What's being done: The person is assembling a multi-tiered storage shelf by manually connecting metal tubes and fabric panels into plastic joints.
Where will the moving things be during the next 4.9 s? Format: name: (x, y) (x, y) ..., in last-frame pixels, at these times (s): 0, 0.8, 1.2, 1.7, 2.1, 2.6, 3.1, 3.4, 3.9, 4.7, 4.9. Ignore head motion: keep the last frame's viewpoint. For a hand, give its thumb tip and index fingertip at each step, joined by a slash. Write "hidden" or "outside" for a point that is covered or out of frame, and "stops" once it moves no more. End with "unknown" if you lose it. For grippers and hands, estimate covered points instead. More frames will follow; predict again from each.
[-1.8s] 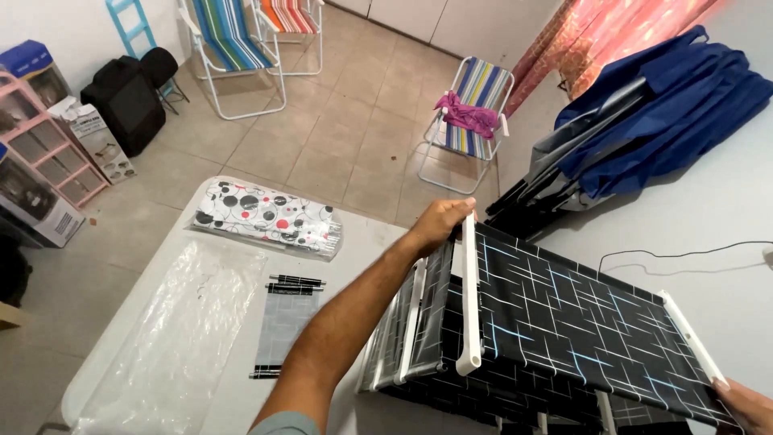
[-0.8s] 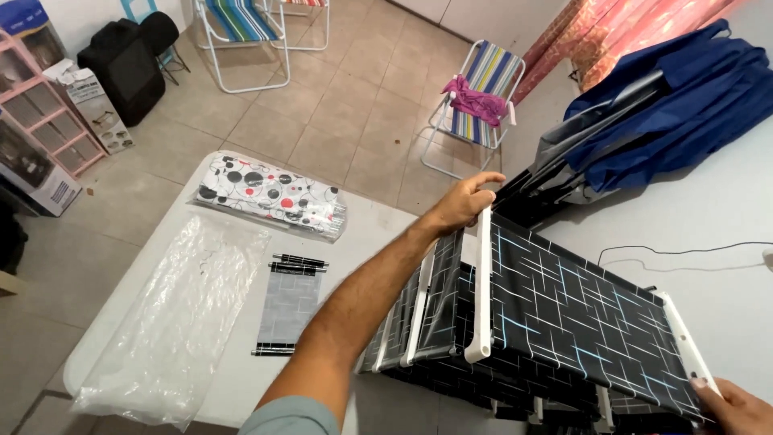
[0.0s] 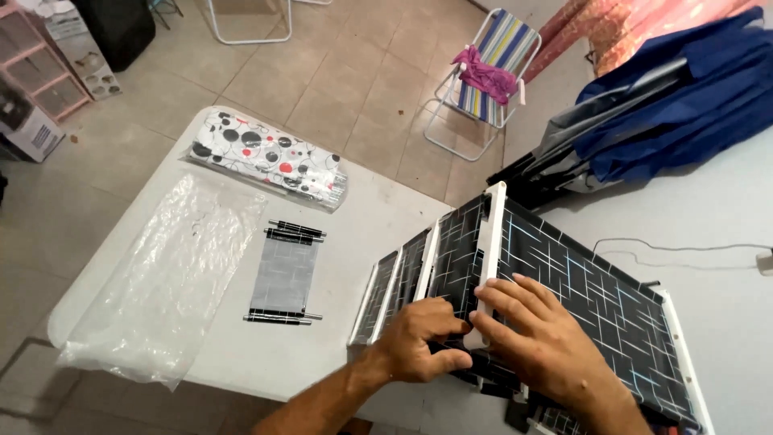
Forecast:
black patterned fabric shelf with white joints: (513, 308) (496, 305) (495, 303) (495, 303) (504, 303) (531, 287) (509, 232) (507, 244) (498, 251) (490, 246) (488, 246)
left hand: (469, 358)/(461, 340) (475, 348)/(452, 347) (473, 346)/(455, 345) (473, 344)/(454, 344) (472, 339)/(459, 328) (440, 249)/(445, 227) (518, 361)/(515, 331) (520, 376)/(514, 377) (470, 380)/(474, 384) (474, 375)/(480, 378) (474, 375)/(478, 378)
right hand: (483, 341)/(473, 319) (480, 337)/(470, 313) (483, 334)/(470, 310) (484, 327)/(472, 308) (479, 326)/(468, 306) (645, 397)/(649, 376) (559, 357)/(554, 345) (564, 363)/(549, 348) (533, 375)/(499, 355) (540, 361)/(498, 351) (541, 362)/(501, 353)

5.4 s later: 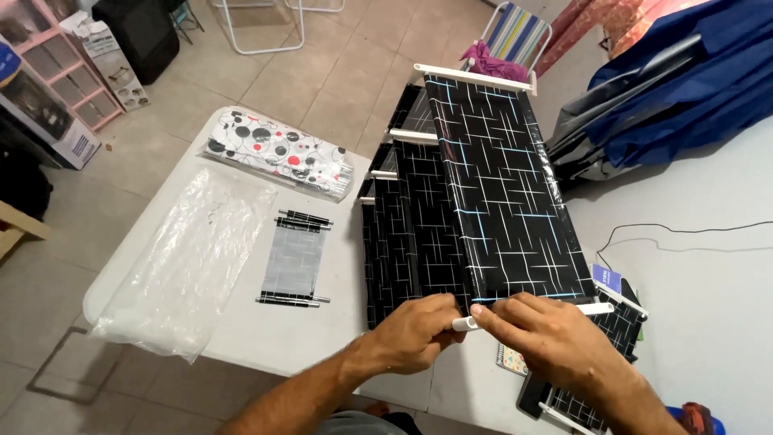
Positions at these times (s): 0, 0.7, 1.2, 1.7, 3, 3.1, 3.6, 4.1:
black patterned fabric shelf with white joints: (465, 211) (465, 212) (469, 215) (508, 244) (499, 242) (499, 242) (491, 241) (490, 240)
left hand: (452, 334)/(455, 337) (450, 333)/(455, 336) (442, 328)/(449, 330) (423, 274)/(425, 268) (501, 338)/(494, 329) (502, 337)/(493, 330) (497, 336)/(487, 337) (498, 336)/(487, 335)
right hand: (525, 323)/(477, 308) (519, 326)/(475, 310) (556, 326)/(561, 280) (513, 343)/(506, 320) (508, 334)/(505, 317) (509, 334)/(506, 317) (499, 337)/(505, 320) (497, 338)/(504, 320)

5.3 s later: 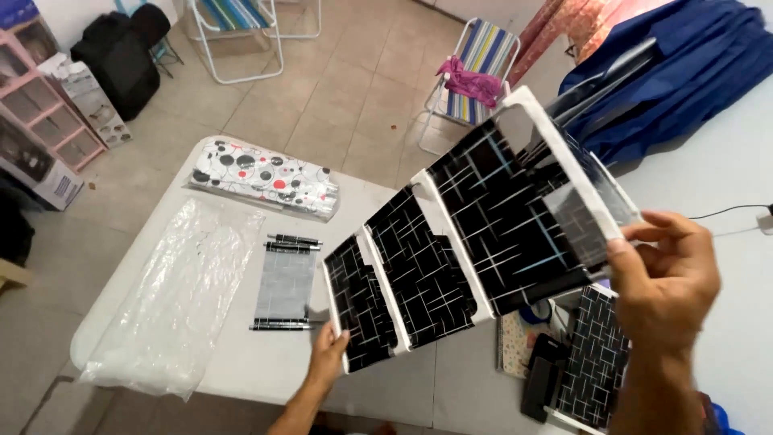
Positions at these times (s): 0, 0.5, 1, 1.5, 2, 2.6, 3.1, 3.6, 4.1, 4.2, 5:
black patterned fabric shelf with white joints: (465, 242) (482, 276) (484, 285) (487, 287) (481, 287) (503, 291) (498, 287) (523, 246) (464, 269) (457, 275) (476, 294)
left hand: (346, 331)/(341, 318) (344, 237)/(352, 211) (365, 199)/(355, 199) (411, 165)/(400, 174) (409, 163)/(389, 163) (374, 220)/(364, 219) (385, 243)/(377, 227) (341, 224)/(357, 215) (333, 295)/(345, 278) (322, 276)/(334, 274) (400, 193)/(378, 171)
right hand: (619, 241)/(645, 218) (612, 348)/(608, 335) (633, 331)/(611, 319) (627, 250)/(592, 243) (612, 246)/(594, 238) (650, 329)/(611, 312) (607, 330)/(607, 308) (686, 356)/(634, 332) (559, 371)/(554, 344) (565, 360)/(553, 346) (610, 273)/(596, 260)

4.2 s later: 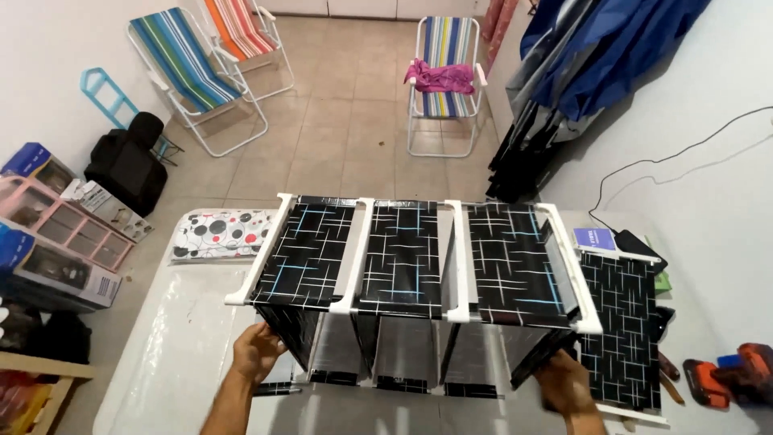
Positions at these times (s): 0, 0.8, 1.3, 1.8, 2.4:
black patterned fabric shelf with white joints: (408, 290) (409, 309) (410, 314) (412, 301) (427, 312)
left hand: (265, 325)/(279, 320) (304, 229)/(287, 213) (304, 229)/(279, 212) (246, 284)/(261, 266) (276, 354)/(260, 319)
right hand: (553, 353)/(540, 339) (553, 251)/(542, 240) (578, 253)/(565, 240) (598, 307)/(566, 283) (593, 320)/(598, 305)

